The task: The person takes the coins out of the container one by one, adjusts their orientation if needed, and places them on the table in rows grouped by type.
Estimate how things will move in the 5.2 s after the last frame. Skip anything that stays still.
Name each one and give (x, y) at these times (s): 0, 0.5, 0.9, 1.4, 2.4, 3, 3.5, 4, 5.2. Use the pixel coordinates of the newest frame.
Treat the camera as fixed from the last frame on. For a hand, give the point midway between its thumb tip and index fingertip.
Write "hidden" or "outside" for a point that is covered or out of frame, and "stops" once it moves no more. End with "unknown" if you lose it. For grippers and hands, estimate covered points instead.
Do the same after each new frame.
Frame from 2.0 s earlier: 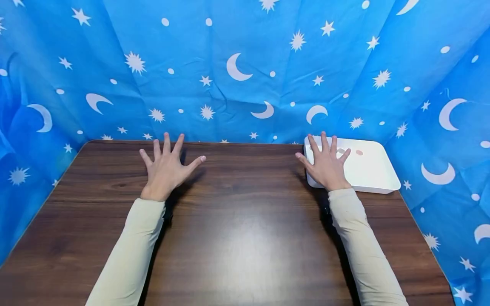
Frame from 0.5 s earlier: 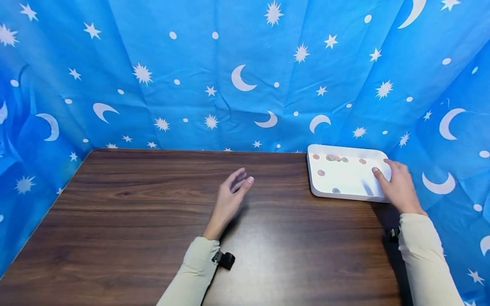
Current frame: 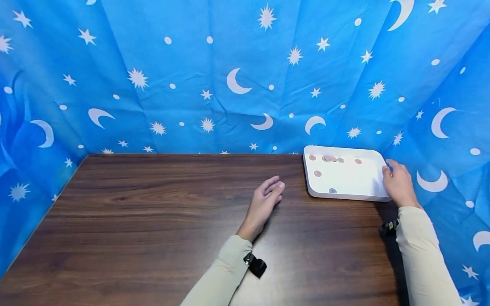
white rectangular tray: (347, 173) (349, 174) (344, 172) (339, 174) (326, 177) (311, 176) (299, 177) (285, 179) (260, 172)
copper coin: (318, 173) (318, 174) (312, 174) (307, 177) (293, 178) (279, 178) (268, 179) (254, 181) (232, 175)
silver coin: (333, 191) (333, 192) (327, 192) (323, 194) (308, 196) (294, 196) (282, 197) (268, 199) (245, 193)
silver coin: (327, 158) (327, 158) (321, 158) (315, 159) (303, 161) (289, 161) (278, 161) (266, 163) (244, 158)
left hand: (270, 179) (288, 181) (287, 175) (286, 176) (271, 178) (257, 179) (243, 181) (229, 182) (205, 178)
right hand: (374, 161) (377, 169) (372, 170) (366, 170) (350, 169) (336, 168) (325, 169) (312, 171) (289, 165)

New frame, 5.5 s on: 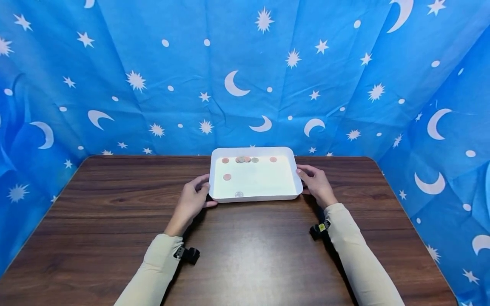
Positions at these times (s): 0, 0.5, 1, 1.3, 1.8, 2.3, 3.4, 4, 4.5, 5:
copper coin: (227, 177) (220, 175) (220, 174) (220, 174) (220, 173) (219, 174) (241, 172) (246, 172) (243, 170) (242, 170)
silver coin: (239, 195) (231, 192) stops
left hand: (200, 179) (191, 179) (192, 178) (192, 178) (192, 177) (194, 170) (228, 174) (235, 170) stops

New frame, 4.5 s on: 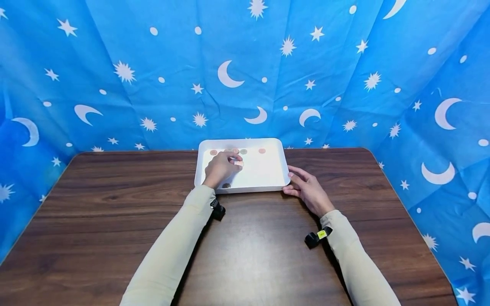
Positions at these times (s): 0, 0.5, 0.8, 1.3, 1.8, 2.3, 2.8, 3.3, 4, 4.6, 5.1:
copper coin: (239, 164) (238, 164) (238, 164) (237, 162) (222, 159) (191, 174) (175, 203) (174, 212) stops
left hand: (231, 163) (230, 164) (230, 165) (228, 161) (213, 160) (185, 174) (168, 201) (167, 211) (167, 210) (169, 208) (184, 183)

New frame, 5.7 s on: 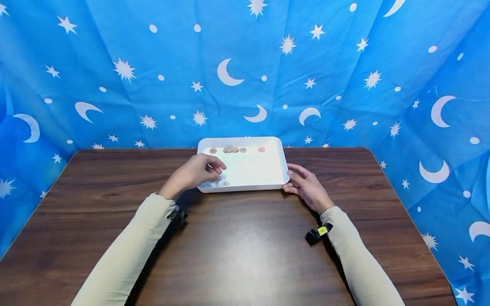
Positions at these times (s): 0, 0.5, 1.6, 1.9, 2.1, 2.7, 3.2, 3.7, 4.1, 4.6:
silver coin: (225, 184) (225, 183) (238, 166) (239, 166) (238, 165) (236, 165) (237, 165) (237, 166) (236, 167) (237, 163)
left hand: (212, 173) (214, 182) (224, 162) (227, 165) (229, 164) (229, 163) (228, 166) (228, 168) (228, 167) (227, 163)

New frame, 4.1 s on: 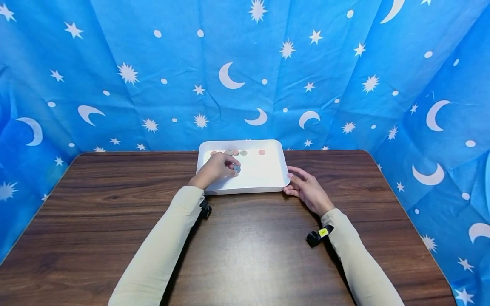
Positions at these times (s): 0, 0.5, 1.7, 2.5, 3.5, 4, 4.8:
silver coin: (237, 169) (237, 165) (207, 185) (166, 228) (168, 236) stops
left hand: (229, 169) (228, 165) (197, 183) (159, 225) (158, 234) (158, 233) (186, 179)

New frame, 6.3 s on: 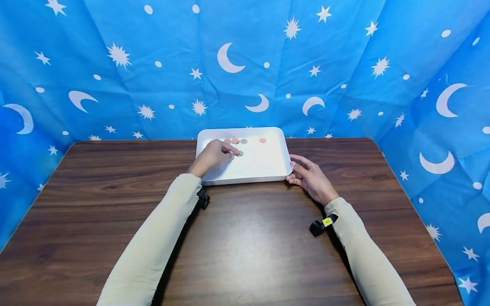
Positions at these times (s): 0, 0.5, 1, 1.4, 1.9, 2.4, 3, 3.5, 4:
silver coin: (240, 153) (240, 157) (241, 154) (238, 153) (239, 155) (226, 156) (202, 188) (200, 216) (199, 225)
left hand: (225, 154) (230, 157) (232, 155) (228, 155) (230, 156) (219, 157) (194, 189) (193, 213) (191, 223)

